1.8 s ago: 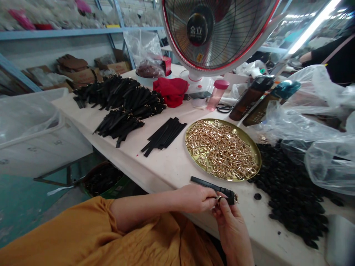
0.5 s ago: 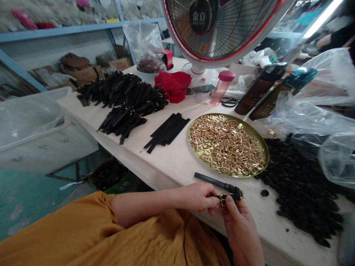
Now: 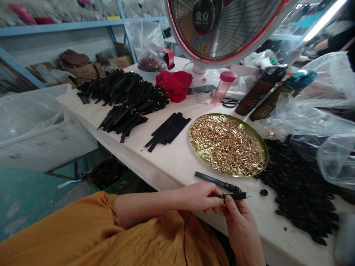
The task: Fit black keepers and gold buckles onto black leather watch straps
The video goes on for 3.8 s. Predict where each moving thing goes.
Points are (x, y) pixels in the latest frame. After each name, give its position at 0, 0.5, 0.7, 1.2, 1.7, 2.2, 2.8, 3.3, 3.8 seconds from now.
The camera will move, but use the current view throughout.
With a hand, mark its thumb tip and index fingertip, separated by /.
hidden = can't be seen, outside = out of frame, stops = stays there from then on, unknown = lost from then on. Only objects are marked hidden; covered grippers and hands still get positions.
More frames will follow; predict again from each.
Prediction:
black leather watch strap: (230, 197) (228, 197) (229, 197) (227, 202) (227, 200) (226, 197) (236, 199) (230, 196) (232, 186)
black keeper loop: hidden hidden hidden hidden hidden hidden hidden (277, 197) (249, 192)
left hand: (221, 204)/(221, 205) (221, 201)/(220, 206) (221, 202)/(220, 209) (219, 205)/(217, 211) (219, 205)/(217, 209) (220, 200)/(214, 203) (231, 201)/(223, 201) (230, 200)/(230, 200) (235, 192)/(231, 195)
right hand: (227, 197)/(225, 192) (229, 198)/(226, 196) (229, 200)/(226, 197) (225, 204)/(224, 202) (227, 203)/(224, 203) (223, 199)/(224, 196) (234, 200)/(230, 198) (281, 200)/(284, 201) (250, 193)/(246, 189)

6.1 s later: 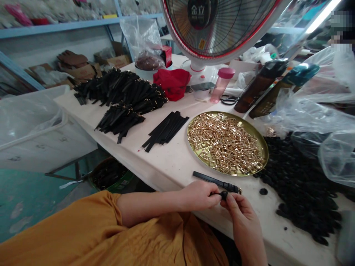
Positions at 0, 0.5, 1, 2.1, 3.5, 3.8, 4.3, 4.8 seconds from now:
black leather watch strap: (221, 195) (223, 196) (225, 211) (224, 204) (207, 231) (208, 237) (210, 229) (206, 224)
small gold buckle loop: hidden (217, 197) (221, 206) hidden hidden hidden hidden hidden
black keeper loop: (224, 196) (221, 196) hidden (220, 203) (202, 231) (203, 234) (205, 226) (203, 222)
left hand: (219, 198)/(217, 202) (213, 200)/(223, 190) (221, 208)/(218, 193) (215, 209)/(216, 213) (198, 231)/(202, 233) (200, 235)/(203, 235) (201, 231)/(195, 232) (203, 230)/(198, 225)
right hand: (228, 197)/(227, 198) (225, 198)/(221, 192) unknown

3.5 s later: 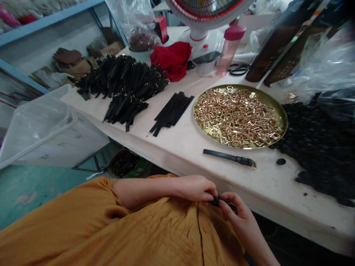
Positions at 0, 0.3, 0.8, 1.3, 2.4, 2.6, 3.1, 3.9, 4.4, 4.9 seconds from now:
black leather watch strap: (221, 201) (222, 205) (223, 199) (220, 195) (218, 204) (217, 201) (215, 209) (214, 210) (216, 210) (215, 214)
black keeper loop: (216, 201) (217, 204) (218, 198) (216, 194) (213, 202) (213, 200) (210, 209) (210, 209) (211, 208) (210, 213)
left hand: (212, 201)/(216, 203) (215, 204)/(217, 204) (215, 201)/(210, 203) (217, 201)/(211, 198) (211, 208)/(204, 208) (212, 206)/(207, 209) (208, 210)/(204, 219) (207, 208)/(204, 218) (209, 208)/(204, 217) (206, 212)/(200, 218)
right hand: (220, 202)/(221, 200) (221, 206)/(220, 203) (223, 197)/(223, 197) (221, 194)/(221, 194) (218, 202)/(220, 202) (219, 200)/(219, 202) (213, 209)/(216, 213) (213, 210)/(214, 211) (216, 210)/(215, 212) (213, 212)/(214, 214)

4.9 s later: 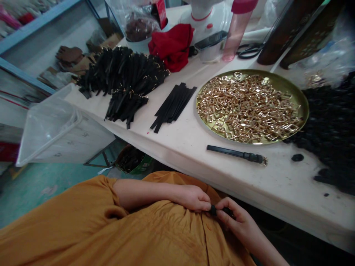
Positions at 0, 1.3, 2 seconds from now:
black leather watch strap: (219, 211) (218, 203) (217, 204)
black keeper loop: (213, 211) (213, 203) (213, 203)
right hand: (217, 210)/(217, 212) (218, 204)/(214, 196) (219, 204)/(217, 194)

